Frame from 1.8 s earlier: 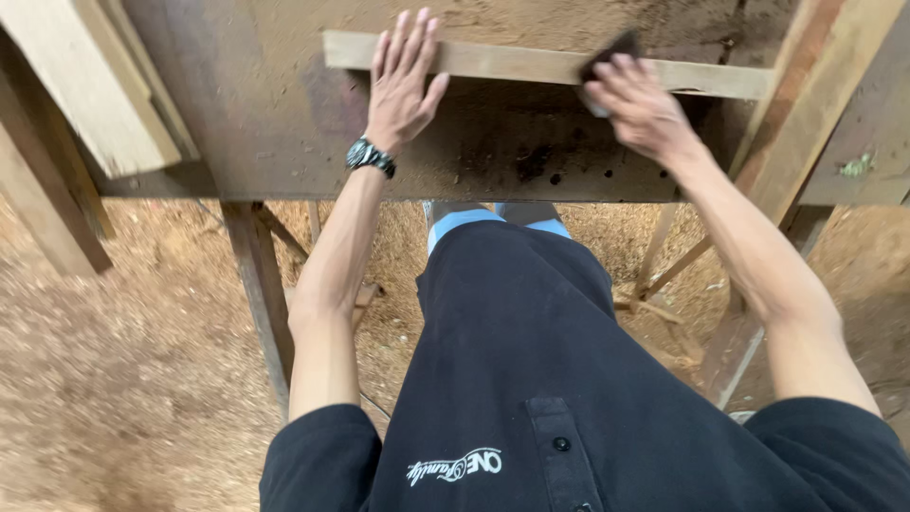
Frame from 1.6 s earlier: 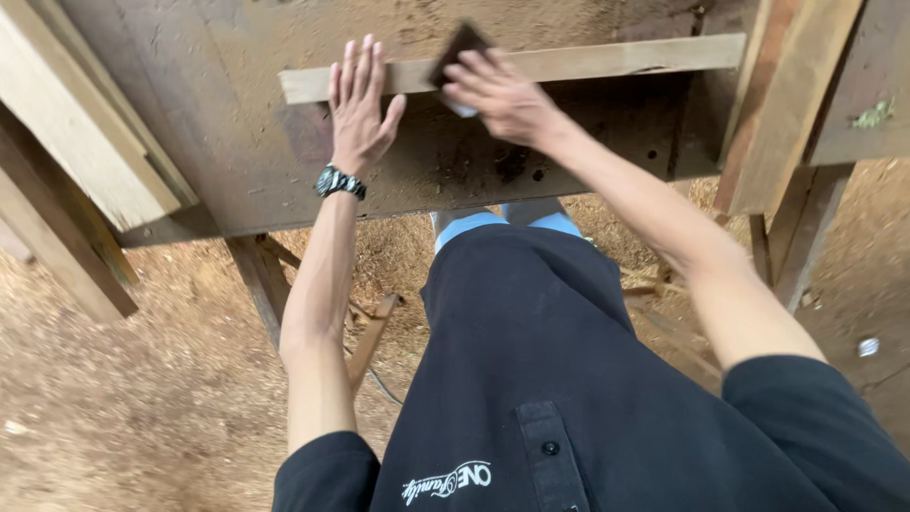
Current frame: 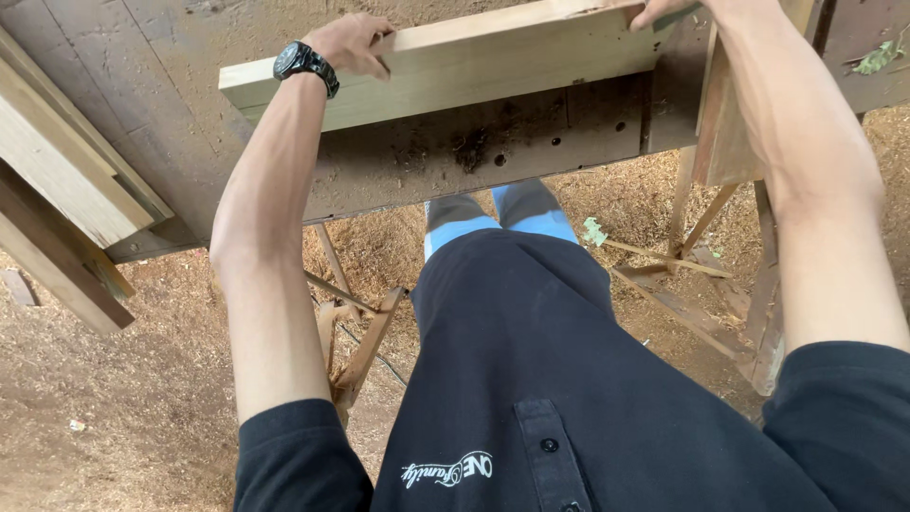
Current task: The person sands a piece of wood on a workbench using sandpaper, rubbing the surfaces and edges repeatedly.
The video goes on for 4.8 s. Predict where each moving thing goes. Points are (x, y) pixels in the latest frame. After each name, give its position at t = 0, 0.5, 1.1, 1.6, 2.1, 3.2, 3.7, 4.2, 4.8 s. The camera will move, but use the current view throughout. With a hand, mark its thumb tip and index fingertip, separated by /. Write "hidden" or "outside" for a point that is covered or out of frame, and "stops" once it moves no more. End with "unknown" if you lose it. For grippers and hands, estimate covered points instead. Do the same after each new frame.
light wooden plank: (448, 64) (450, 54) (422, 61) (425, 58) (423, 59) (437, 44) (442, 50) (434, 50) (408, 54)
dark brown sandpaper sheet: (677, 14) (664, 23) outside outside outside outside outside outside outside
left hand: (386, 79)/(388, 39) (415, 73)/(421, 24) (455, 97)/(475, 46) (452, 100)/(472, 47) (446, 99)/(464, 38) (470, 89)/(466, 31) (472, 95)/(467, 32) (468, 97)/(467, 33) (452, 97)/(453, 34)
right hand: (649, 36)/(664, 10) outside outside outside outside outside outside outside outside

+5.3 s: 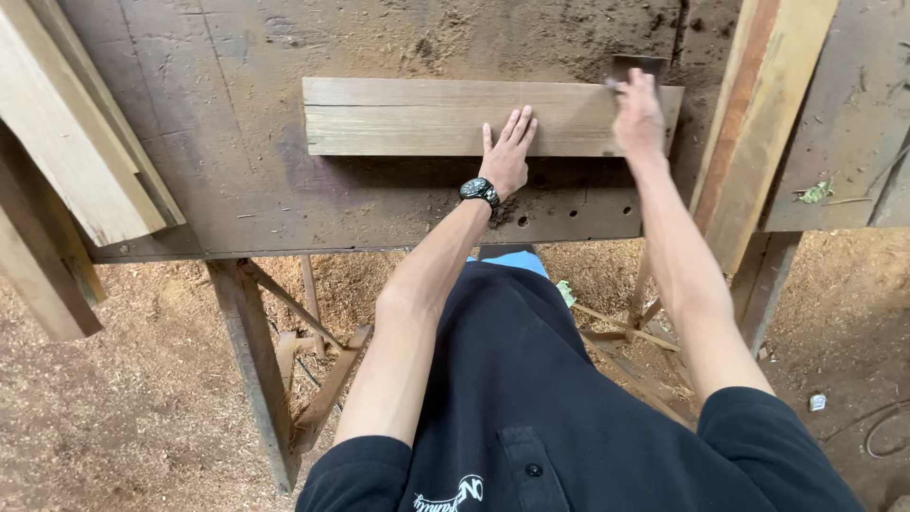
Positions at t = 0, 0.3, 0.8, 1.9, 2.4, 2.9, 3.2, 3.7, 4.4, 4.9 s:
light wooden plank: (491, 118) (489, 117) (487, 118) (507, 117) (514, 121) (513, 121) (502, 127) stops
dark brown sandpaper sheet: (636, 73) (528, 74) (564, 69) (657, 72) (694, 79) (693, 70) (660, 93) (667, 79) (628, 67) (569, 73)
left hand: (512, 162)/(533, 119) (471, 148)/(476, 113) (465, 147)/(466, 110) (477, 150)/(476, 114) (476, 148)/(476, 113) (476, 151)/(477, 115) (477, 152)/(478, 115) (477, 151)/(478, 116) (469, 150)/(471, 111) (479, 152)/(481, 113)
right hand: (624, 95)/(617, 88) (533, 103)/(515, 83) (554, 92)/(542, 75) (639, 94)/(633, 71) (683, 111)/(677, 86) (680, 94)/(670, 76) (654, 120)/(646, 98) (654, 110)/(646, 93) (608, 95)/(604, 78) (564, 96)/(557, 85)

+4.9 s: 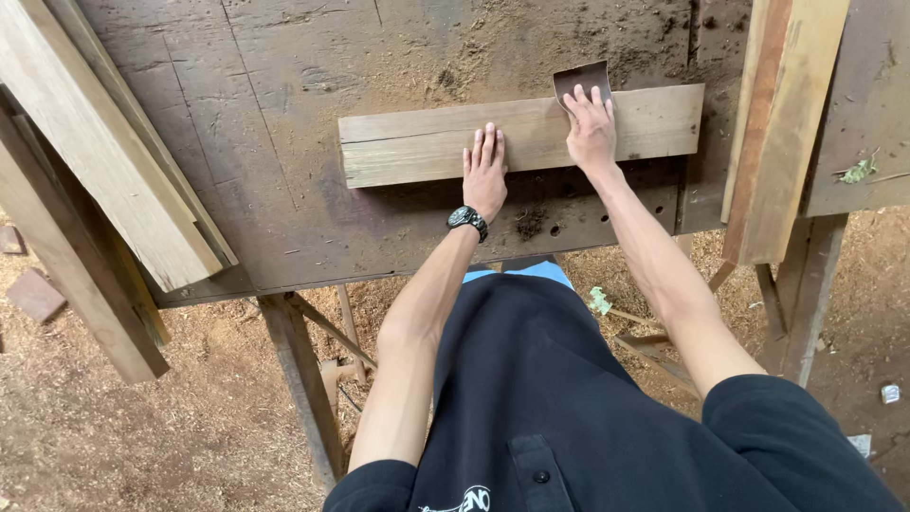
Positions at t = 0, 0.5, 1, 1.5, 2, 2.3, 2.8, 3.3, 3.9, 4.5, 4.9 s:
light wooden plank: (520, 137) (515, 137) (514, 138) (520, 137) (528, 137) (542, 139) (550, 137) (545, 135) (523, 137) (513, 138) (513, 133)
dark brown sandpaper sheet: (582, 84) (526, 87) (505, 96) (639, 93) (694, 72) (643, 83) (734, 70) (687, 73) (623, 82) (556, 86) (467, 97)
left hand: (501, 168)/(500, 131) (495, 167)/(496, 133) (494, 168)/(496, 135) (500, 170)/(498, 135) (507, 172)/(505, 136) (517, 171)/(517, 135) (526, 172)/(527, 136) (520, 170)/(519, 133) (501, 170)/(499, 134) (492, 166)/(491, 130) (500, 170)/(494, 137)
right hand: (578, 106)/(571, 96) (530, 118)/(516, 101) (509, 124)/(494, 113) (620, 120)/(618, 95) (684, 106)/(672, 85) (642, 118)/(624, 105) (722, 99)/(716, 81) (689, 93)/(679, 87) (621, 108)/(611, 98) (561, 108)/(548, 103) (472, 126)/(460, 117)

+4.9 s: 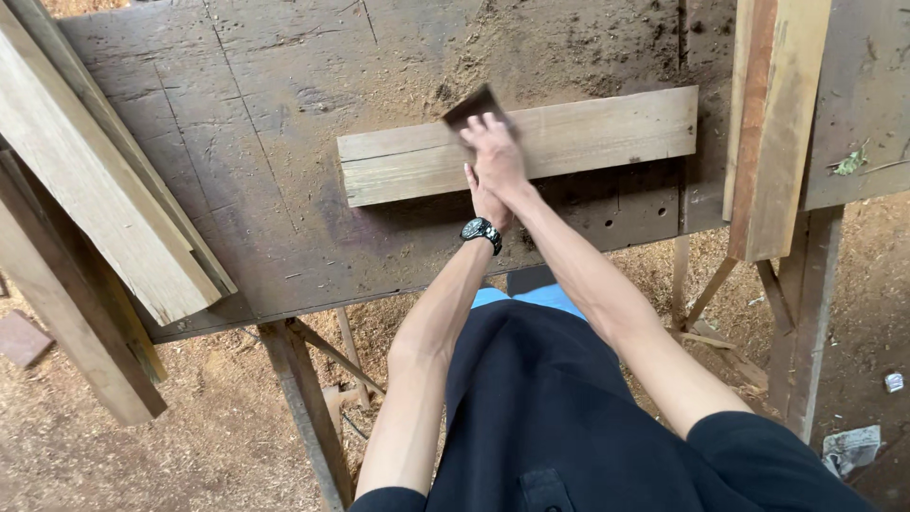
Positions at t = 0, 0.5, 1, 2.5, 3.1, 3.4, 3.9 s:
light wooden plank: (519, 146) (527, 152) (537, 151) (581, 166) stops
dark brown sandpaper sheet: (476, 114) (598, 110) (601, 95) (563, 122) (529, 121) (551, 112) (596, 96)
left hand: (509, 183)/(502, 151) (509, 183)/(507, 148) (516, 182)/(515, 147) (563, 226)/(568, 212) (602, 319)/(609, 299) (525, 373)/(534, 343) (439, 400)/(451, 368)
right hand: (482, 142)/(469, 133) (592, 132)/(584, 119) (609, 113)/(590, 106) (567, 147)/(551, 138) (533, 151)/(519, 133) (554, 140)/(544, 130) (593, 120)/(583, 112)

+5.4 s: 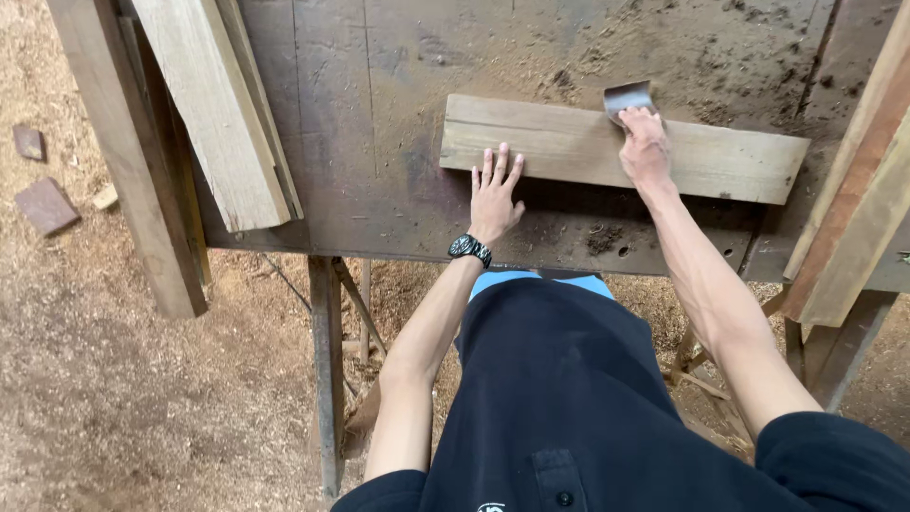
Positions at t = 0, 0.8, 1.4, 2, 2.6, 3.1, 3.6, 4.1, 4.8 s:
light wooden plank: (619, 148) (608, 150) (603, 154) (592, 150) (596, 143) (597, 149) (596, 149) (619, 141) (620, 142)
dark brown sandpaper sheet: (628, 102) (605, 108) (586, 110) (541, 102) (454, 75) (449, 72) (510, 114) (483, 100) (445, 90)
left hand: (519, 208)/(521, 158) (515, 204)/(517, 155) (511, 205)/(517, 156) (505, 201)/(509, 152) (508, 196)/(510, 151) (511, 200)/(509, 151) (510, 151)/(507, 144) (510, 122)/(493, 86) (461, 100)/(447, 75)
right hand: (630, 123)/(621, 116) (600, 134)/(591, 121) (594, 145)/(575, 127) (559, 131)/(532, 114) (474, 100)/(455, 88) (470, 103)/(446, 89) (516, 144)/(504, 134) (566, 161)/(591, 113) (574, 162)/(594, 120)

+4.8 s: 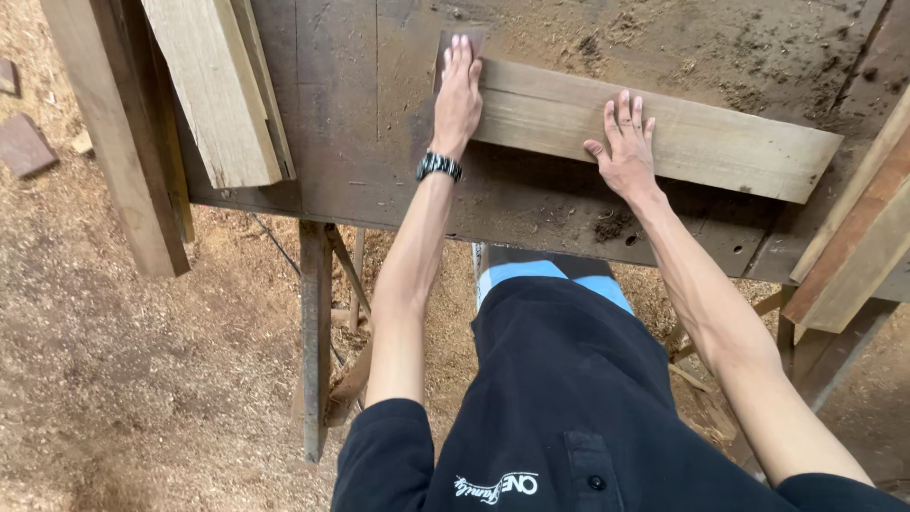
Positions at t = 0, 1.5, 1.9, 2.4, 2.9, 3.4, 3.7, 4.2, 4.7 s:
light wooden plank: (637, 127) (629, 127) (636, 126) (641, 129) (641, 127) (643, 128) (643, 126) (648, 129) (657, 130)
dark brown sandpaper sheet: (459, 57) (467, 65) (467, 83) (464, 90) (466, 86) (469, 75) (470, 46) stops
left hand: (475, 68)/(463, 40) (488, 81)/(481, 52) (490, 99)/(482, 71) (481, 107)/(472, 77) (486, 102)/(478, 75) (489, 95)/(480, 70) (491, 51)/(482, 32) (492, 48)/(490, 41) (493, 56)/(491, 55)
right hand: (587, 144)/(612, 102) (530, 129)/(561, 73) stops

